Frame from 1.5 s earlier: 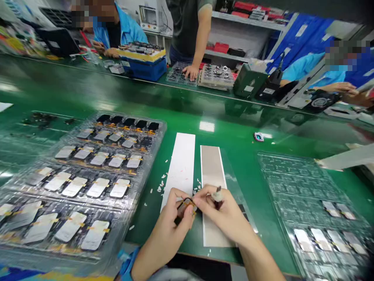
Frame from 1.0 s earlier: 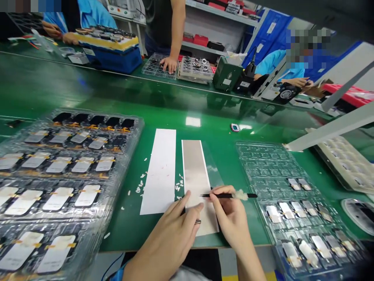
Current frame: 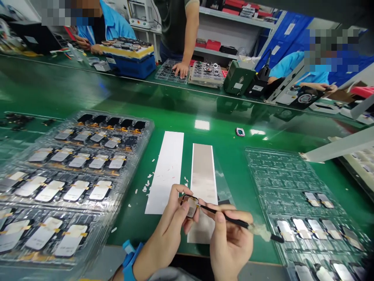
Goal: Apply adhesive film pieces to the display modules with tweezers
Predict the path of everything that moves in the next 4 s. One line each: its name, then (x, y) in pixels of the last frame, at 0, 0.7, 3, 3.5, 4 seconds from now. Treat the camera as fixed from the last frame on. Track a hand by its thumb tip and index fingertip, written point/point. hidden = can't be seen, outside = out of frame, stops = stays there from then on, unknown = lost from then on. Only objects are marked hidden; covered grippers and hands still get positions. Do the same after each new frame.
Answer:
black tweezers with taped handle: (240, 223) (239, 223) hidden (228, 223) (191, 240)
display module with orange flex cable: (191, 207) (192, 208) (126, 141) stops
display module with orange flex cable: (85, 118) (85, 118) hidden (121, 173) (163, 209)
small gray adhesive film piece: (192, 205) (193, 206) (127, 139) stops
left hand: (188, 197)/(193, 200) (189, 198)/(193, 200) (95, 110)/(92, 104) (115, 180)/(122, 171) (174, 206)/(177, 208)

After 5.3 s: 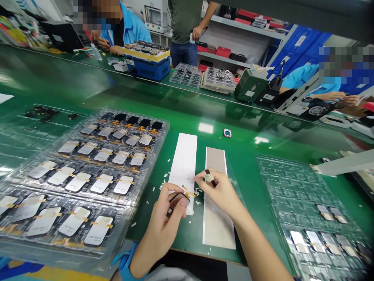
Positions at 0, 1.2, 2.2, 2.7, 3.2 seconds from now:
black tweezers with taped handle: (209, 180) (213, 195) (245, 208) (249, 209) (263, 229)
display module with orange flex cable: (178, 200) (183, 201) (210, 230) (210, 219) (210, 207)
left hand: (184, 197)/(183, 198) (186, 196)/(186, 201) (209, 228)/(218, 224) (203, 229)/(214, 227) (206, 197)/(209, 200)
right hand: (196, 180)/(195, 184) (191, 195)/(193, 201) (229, 204)/(229, 204) (237, 204)/(237, 206) (245, 217)/(254, 224)

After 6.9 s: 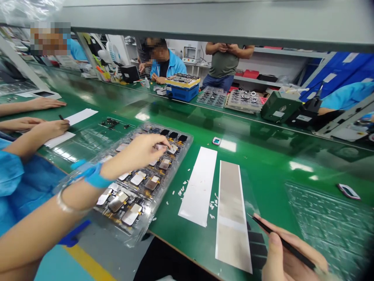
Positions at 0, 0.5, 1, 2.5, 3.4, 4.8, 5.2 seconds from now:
black tweezers with taped handle: (289, 247) (227, 251) (219, 234) (224, 229) (241, 220) (243, 230) (243, 223)
display module with orange flex cable: (164, 146) (202, 217) (202, 209) (202, 209) (205, 213) (212, 213) (214, 212)
left hand: (164, 149)/(167, 148) (208, 218)/(209, 224) (209, 213)/(211, 216) (208, 212)/(211, 215) (208, 212)/(205, 215) (214, 213)/(215, 218) (217, 214)/(214, 217)
right hand: (270, 231)/(279, 237) (222, 226)/(215, 218) (224, 218)/(214, 207) (221, 212)/(214, 210) (218, 207)/(217, 214) (220, 215)/(217, 221) (227, 211)/(223, 218)

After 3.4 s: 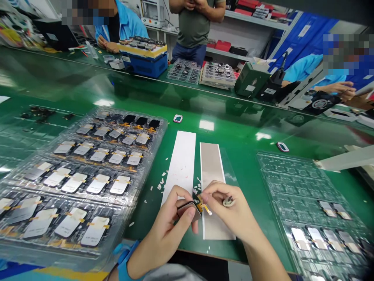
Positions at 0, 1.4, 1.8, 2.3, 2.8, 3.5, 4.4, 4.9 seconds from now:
black tweezers with taped handle: (225, 202) (227, 211) (227, 204) (266, 217) (271, 217) (272, 218) (269, 216) (256, 229)
display module with orange flex cable: (187, 208) (193, 205) (195, 204) (224, 231) hidden hidden (222, 215) (212, 208)
small gray adhesive film piece: hidden hidden hidden hidden hidden hidden (237, 201) (213, 207)
left hand: (191, 203)/(189, 206) (198, 202)/(199, 205) (201, 201)/(198, 204) (222, 233)/(233, 228) (220, 236)/(229, 237) (224, 235)/(228, 235) (223, 219)/(226, 220) (211, 199)/(213, 204)
right hand: (201, 195)/(200, 202) (204, 202)/(202, 209) (211, 196)/(207, 204) (257, 211)/(258, 214) (258, 212)/(259, 213) (258, 213)/(260, 214) (269, 213)/(270, 213) (244, 218)/(251, 224)

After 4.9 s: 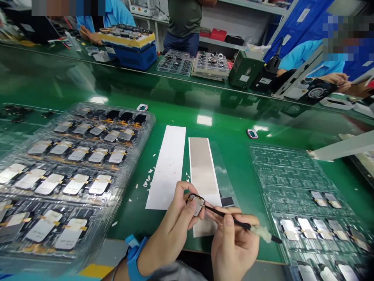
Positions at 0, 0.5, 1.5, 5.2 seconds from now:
black tweezers with taped handle: (241, 224) (241, 223) (265, 229) (241, 216)
left hand: (194, 195)/(198, 200) (195, 195)/(198, 201) (199, 200)/(193, 199) (121, 125)/(125, 115)
right hand: (230, 213)/(236, 219) (229, 213)/(236, 218) (250, 214)/(263, 221) (242, 212)/(242, 207)

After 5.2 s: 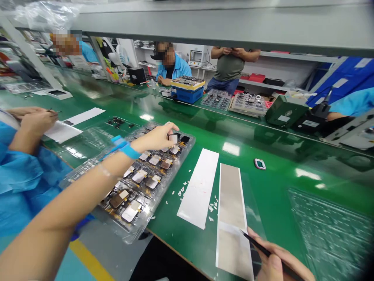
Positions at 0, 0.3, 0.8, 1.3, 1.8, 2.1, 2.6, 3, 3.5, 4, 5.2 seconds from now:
black tweezers with taped handle: (275, 259) (256, 271) (231, 243) (230, 244) (232, 229) (244, 226) (230, 246) (233, 229) (245, 225) (242, 226) (294, 257)
display module with orange flex cable: (173, 138) (199, 212) (212, 207) (212, 208) (208, 209) (216, 214) (212, 213) (207, 205) (213, 215) (214, 216) (236, 257)
left hand: (176, 142)/(179, 136) (197, 217)/(202, 217) (217, 211)/(217, 217) (217, 213)/(219, 217) (211, 210)/(209, 217) (216, 217)/(215, 224) (217, 218)/(221, 220) (206, 204)/(204, 207) (216, 220)/(211, 222) (216, 220)/(213, 221) (231, 259)/(243, 259)
right hand: (277, 255)/(276, 249) (239, 237)/(237, 230) (227, 222)/(223, 216) (224, 220)/(219, 214) (226, 218)/(219, 215) (224, 219)/(222, 223) (225, 223)/(220, 213) (229, 218)/(225, 220) (221, 217)/(219, 227) (221, 217)/(220, 225) (282, 247)/(272, 247)

